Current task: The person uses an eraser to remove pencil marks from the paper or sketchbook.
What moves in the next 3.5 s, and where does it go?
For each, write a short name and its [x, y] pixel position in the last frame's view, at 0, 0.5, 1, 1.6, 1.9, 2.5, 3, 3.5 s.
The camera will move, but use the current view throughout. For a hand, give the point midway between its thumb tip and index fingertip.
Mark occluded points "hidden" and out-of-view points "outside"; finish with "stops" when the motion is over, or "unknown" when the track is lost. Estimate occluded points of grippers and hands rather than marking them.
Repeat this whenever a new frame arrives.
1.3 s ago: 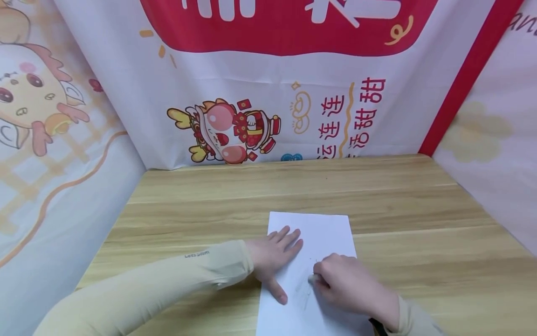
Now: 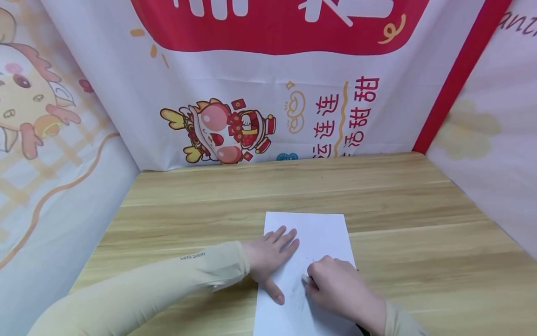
small white eraser: [306, 279] [313, 277] [315, 272] [315, 277] [315, 279] [315, 280] [312, 285] [315, 278]

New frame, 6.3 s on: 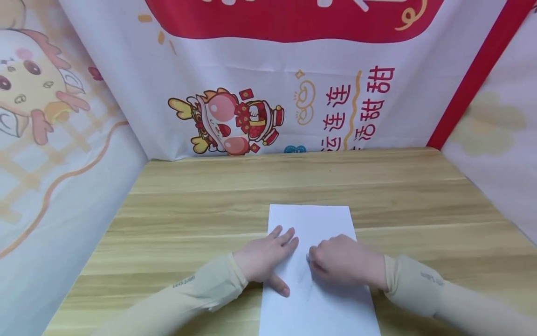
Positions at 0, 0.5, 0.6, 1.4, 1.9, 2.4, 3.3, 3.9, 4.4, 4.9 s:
right hand: [314, 263] [313, 268] [313, 272] [317, 272] [313, 274] [315, 272] [316, 270] [315, 271] [317, 266] [320, 267]

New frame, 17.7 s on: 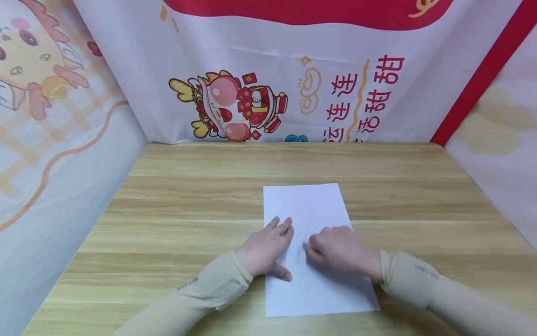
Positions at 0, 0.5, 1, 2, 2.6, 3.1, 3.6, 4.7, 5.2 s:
small white eraser: [306, 246] [301, 265] [317, 250] [303, 253] [301, 252] [297, 254] hidden [303, 249] [302, 246]
right hand: [311, 252] [306, 271] [321, 263] [307, 256] [306, 258] [301, 258] unknown

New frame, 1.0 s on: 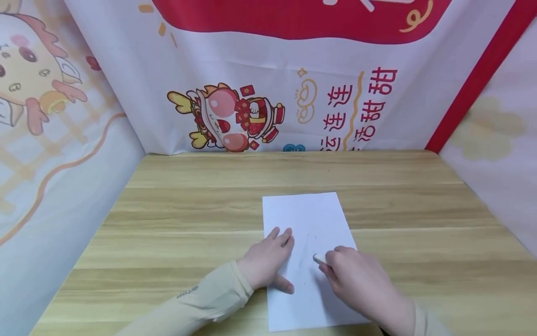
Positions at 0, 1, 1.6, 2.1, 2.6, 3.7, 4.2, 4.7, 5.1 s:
small white eraser: [319, 259] [305, 263] [302, 261] [299, 264] hidden [304, 259] [303, 255] [303, 250] [308, 240]
right hand: [323, 273] [308, 266] [307, 268] [303, 268] unknown

